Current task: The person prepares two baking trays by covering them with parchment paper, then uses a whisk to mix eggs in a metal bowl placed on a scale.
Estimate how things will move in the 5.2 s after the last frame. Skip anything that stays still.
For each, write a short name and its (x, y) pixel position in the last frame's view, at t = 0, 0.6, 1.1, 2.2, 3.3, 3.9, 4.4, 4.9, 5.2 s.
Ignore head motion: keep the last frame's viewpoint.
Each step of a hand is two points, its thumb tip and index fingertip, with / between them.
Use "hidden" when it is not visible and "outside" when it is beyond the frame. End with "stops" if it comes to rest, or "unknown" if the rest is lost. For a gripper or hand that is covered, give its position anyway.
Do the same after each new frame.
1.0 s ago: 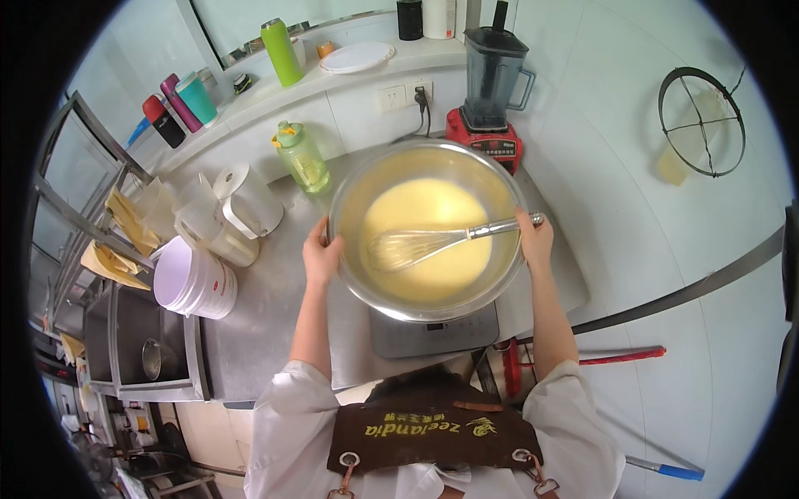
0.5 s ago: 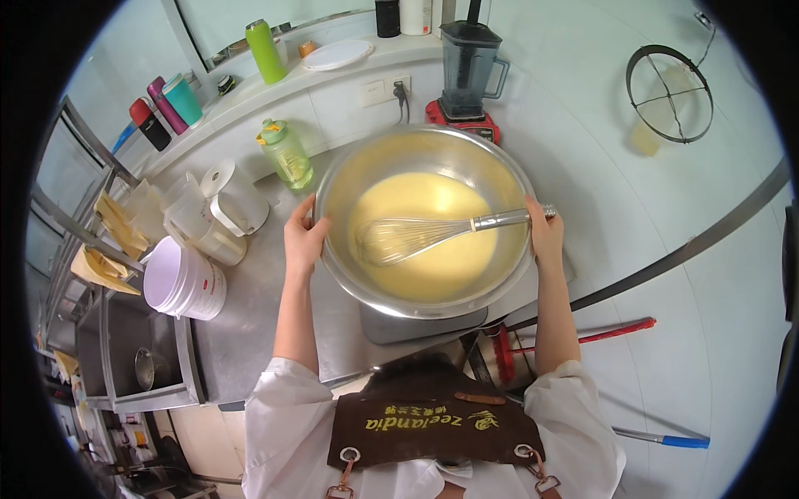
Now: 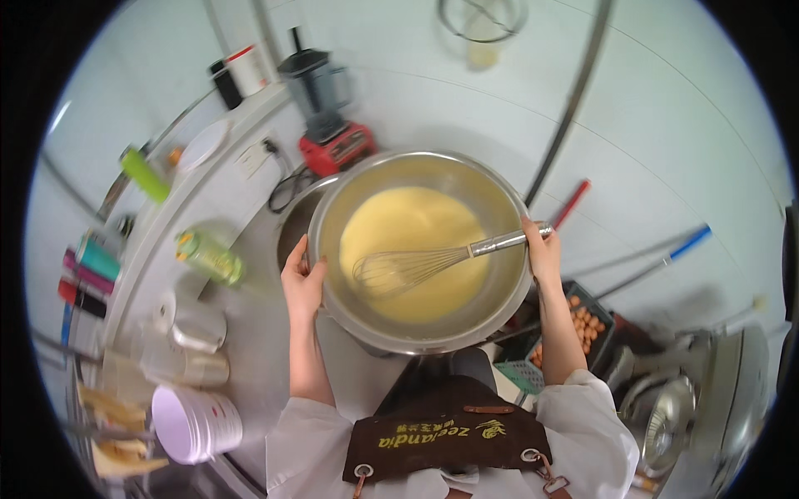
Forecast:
large steel bowl of yellow batter: (421, 252) (575, 443) outside (689, 487) (708, 460) stops
metal balloon whisk: (452, 256) (571, 464) outside (684, 496) (728, 458) (724, 469) stops
left hand: (322, 260)/(306, 239) (526, 381)/(535, 351) outside/(637, 493) (686, 469)/(691, 457) (697, 466)/(698, 458) stops
right hand: (524, 220)/(525, 235) (612, 488)/(603, 491) outside outside unknown

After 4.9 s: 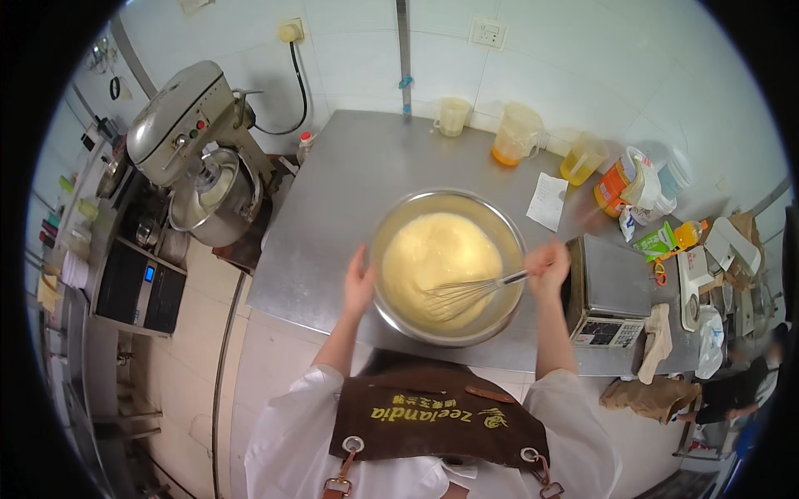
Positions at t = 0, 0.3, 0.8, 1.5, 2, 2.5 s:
metal balloon whisk: (487, 286) (471, 280) (508, 272) (517, 271) (493, 244) (467, 273)
right hand: (553, 239)/(548, 262) (544, 241)/(538, 264) (565, 233)/(560, 253) (571, 241)/(564, 261) (557, 234)/(547, 252) (535, 242)/(529, 261)

